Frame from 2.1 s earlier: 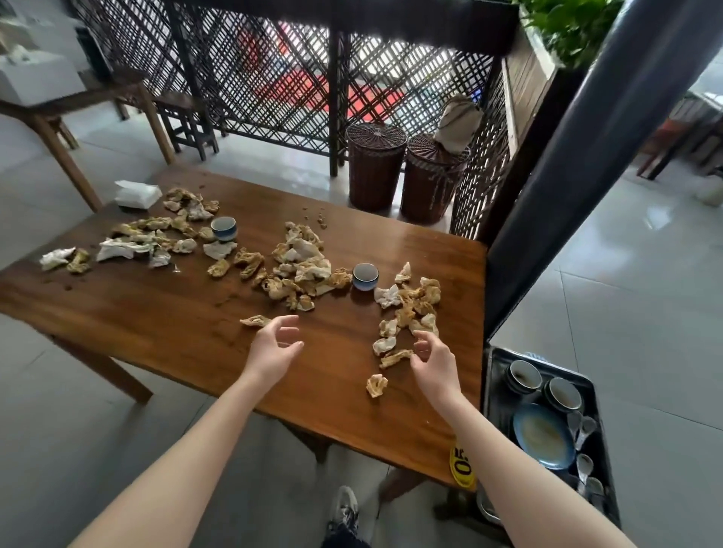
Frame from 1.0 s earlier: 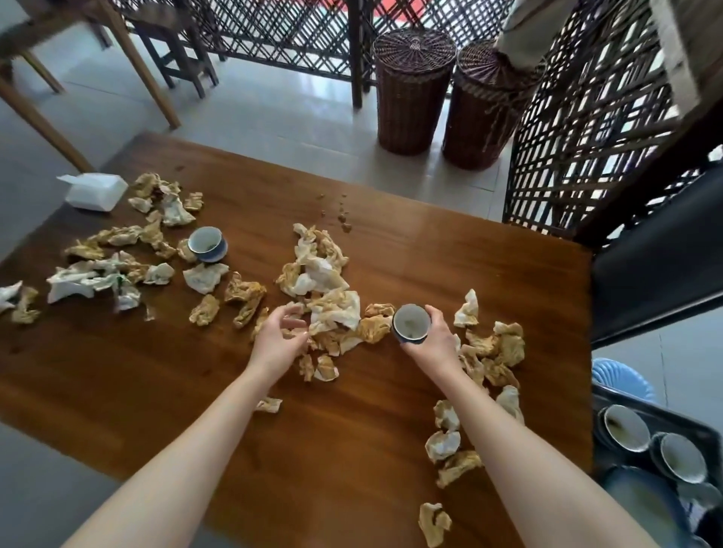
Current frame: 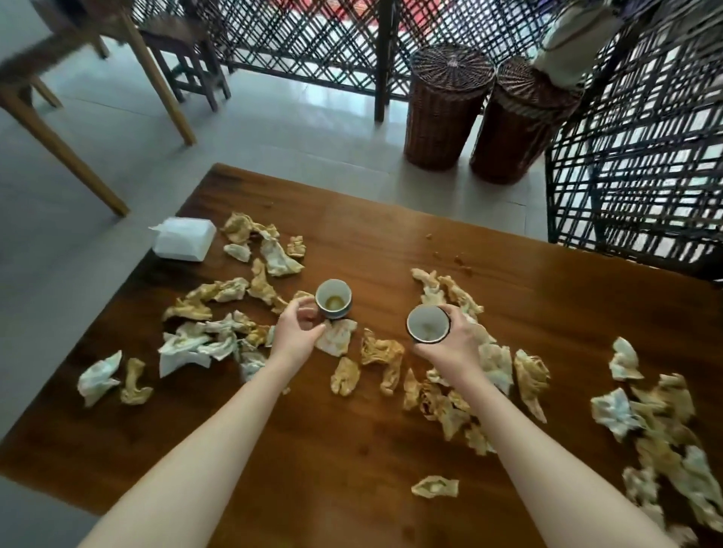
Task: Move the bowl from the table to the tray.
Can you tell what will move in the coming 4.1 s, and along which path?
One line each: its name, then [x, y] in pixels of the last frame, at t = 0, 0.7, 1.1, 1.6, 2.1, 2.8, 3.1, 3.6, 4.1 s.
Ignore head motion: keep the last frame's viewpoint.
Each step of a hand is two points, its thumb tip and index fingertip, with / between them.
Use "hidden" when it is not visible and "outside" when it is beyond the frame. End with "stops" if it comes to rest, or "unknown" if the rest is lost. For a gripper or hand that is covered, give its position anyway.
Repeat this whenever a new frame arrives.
blue teacup with pale residue: [428, 324] [477, 343] [617, 465] outside outside outside outside outside outside
blue teacup with brown tea residue: [333, 298] [381, 299] [501, 372] outside outside outside outside outside outside
left hand: [324, 327]/[315, 302] [390, 322]/[377, 283] [512, 405]/[503, 352] outside outside outside outside outside outside
right hand: [411, 345]/[433, 311] [449, 364]/[483, 334] [559, 461]/[611, 437] outside outside outside outside outside outside

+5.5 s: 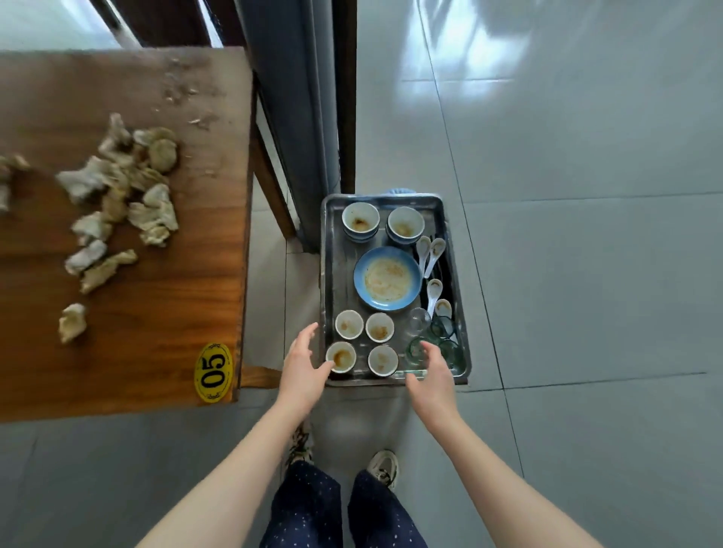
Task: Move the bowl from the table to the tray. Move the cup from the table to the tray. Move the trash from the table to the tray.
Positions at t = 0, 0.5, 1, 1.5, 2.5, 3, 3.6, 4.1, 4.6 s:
wad of brown and white tissues: [94, 262] [94, 262] [94, 262] [94, 262] [91, 314] [113, 261] [117, 247] [153, 242] [228, 220]
left hand: [331, 361]/[317, 320] [184, 254]/[169, 211] outside outside outside outside outside outside/[8, 212] [137, 230]/[119, 172]
right hand: [409, 376]/[417, 342] [393, 252]/[392, 214] [59, 266]/[62, 214] outside [54, 310]/[50, 303] [96, 281]/[70, 214] [89, 253]/[84, 229] [117, 245]/[115, 221] [206, 224]/[204, 210]

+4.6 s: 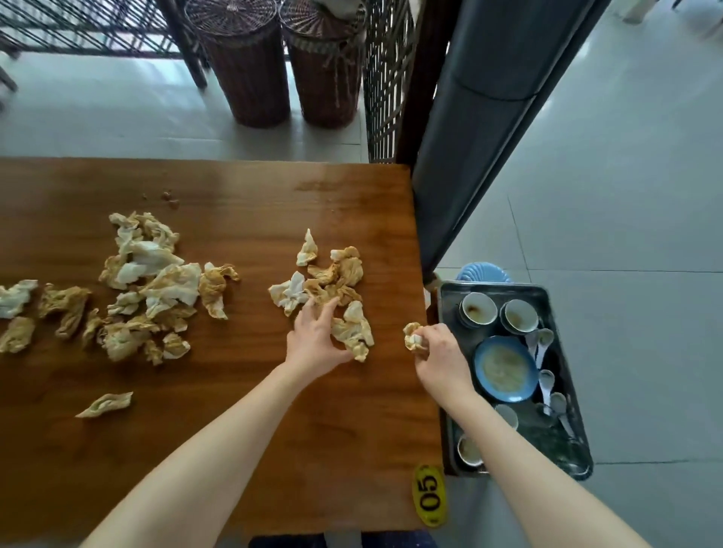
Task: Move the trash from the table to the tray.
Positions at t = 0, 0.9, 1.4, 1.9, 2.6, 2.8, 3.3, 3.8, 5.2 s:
wad of brown and white tissues: [416, 337] [462, 342] [492, 358] [525, 365] [520, 373] stops
wad of stained beige tissues: [349, 327] [359, 339] [366, 332] [447, 319] [505, 358] [502, 366] stops
left hand: [356, 353]/[335, 296] [365, 349]/[372, 332] [375, 342]/[383, 324] [479, 320]/[475, 303] [535, 361]/[528, 340] [544, 369]/[524, 335] [504, 335]/[497, 313] [375, 321]/[368, 294] [247, 299]/[246, 281]
right hand: [420, 353]/[414, 338] [470, 353]/[465, 344] [499, 369]/[496, 357] [540, 371]/[537, 357] [583, 381]/[581, 361] [589, 380]/[586, 362] [563, 356]/[557, 333] [455, 326]/[453, 297] [319, 291]/[322, 257]

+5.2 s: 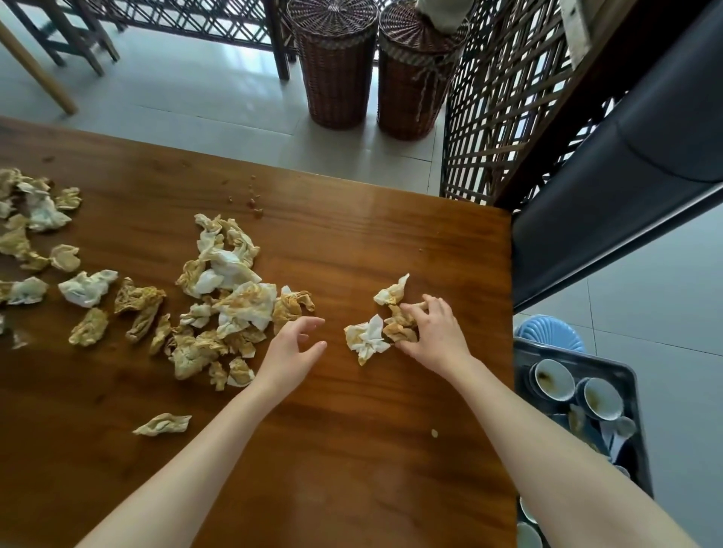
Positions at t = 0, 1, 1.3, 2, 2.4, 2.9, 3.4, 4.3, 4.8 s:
bunch of crumpled brown tissues: [404, 321] [401, 326] [404, 326] [452, 330] [471, 350] [516, 375] [550, 409] [593, 442] [637, 464]
crumpled white tissues: [366, 338] [366, 338] [366, 338] [371, 337] [395, 306] [402, 313] [434, 424] [498, 414] [583, 432]
left hand: [324, 341]/[324, 319] [330, 340]/[335, 324] [324, 344]/[331, 330] [370, 347]/[374, 308] [391, 314]/[396, 294] [395, 313]/[408, 303] [453, 439]/[451, 425] [516, 416]/[504, 405] [605, 434]/[596, 432]
right hand: [395, 340]/[404, 302] [382, 345]/[396, 312] [405, 346]/[399, 321] [441, 335]/[447, 317] [462, 354]/[468, 336] [513, 382]/[514, 362] [555, 426]/[554, 404] [603, 461]/[602, 443] [656, 485]/[650, 465]

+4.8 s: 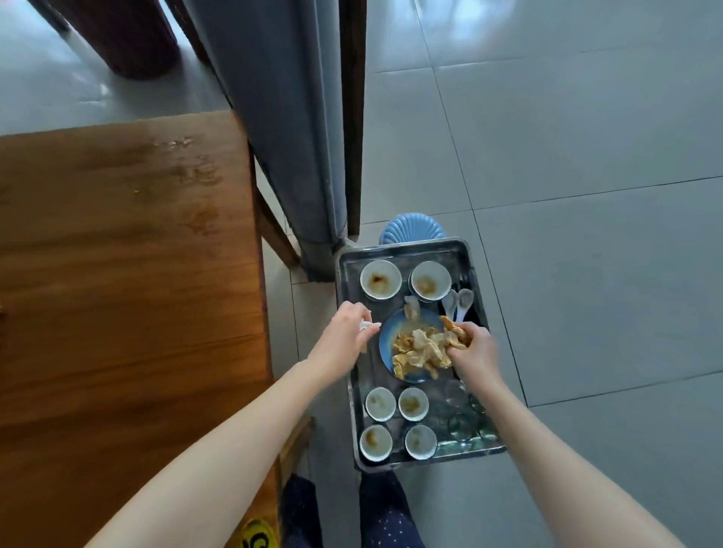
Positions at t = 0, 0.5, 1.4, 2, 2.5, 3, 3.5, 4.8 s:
bunch of crumpled brown tissues: [454, 332] [453, 330] [472, 345] stops
crumpled white tissues: [369, 327] [409, 327] [416, 339] stops
left hand: [377, 323]/[370, 323] [420, 320]/[414, 319] [323, 378]/[312, 335] outside outside outside outside outside
right hand: [449, 349]/[445, 332] [452, 336]/[454, 315] [430, 380]/[427, 352] outside/[123, 545] outside outside outside outside

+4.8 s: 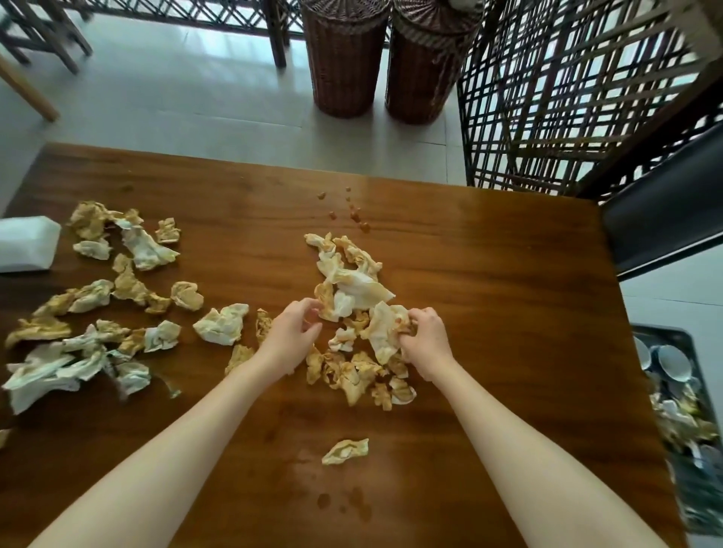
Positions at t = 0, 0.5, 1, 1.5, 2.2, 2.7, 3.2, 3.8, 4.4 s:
long crumpled brown tissue: [408, 323] [453, 350] [504, 387] [527, 409] [553, 439] [660, 500] outside outside outside
crumpled white tissue with brown stains: [384, 329] [384, 329] [391, 330] [398, 340] [401, 346] [492, 374] [664, 458] outside [699, 414]
left hand: [319, 320]/[325, 305] [363, 360]/[362, 327] [406, 395]/[406, 327] [410, 403]/[419, 330] [402, 362]/[410, 344] [510, 408]/[510, 387] [710, 510]/[712, 487] outside outside
right hand: [404, 332]/[402, 328] [446, 351]/[446, 334] [496, 384]/[498, 369] [519, 405]/[525, 389] [546, 435]/[553, 420] [661, 503]/[666, 493] outside outside outside

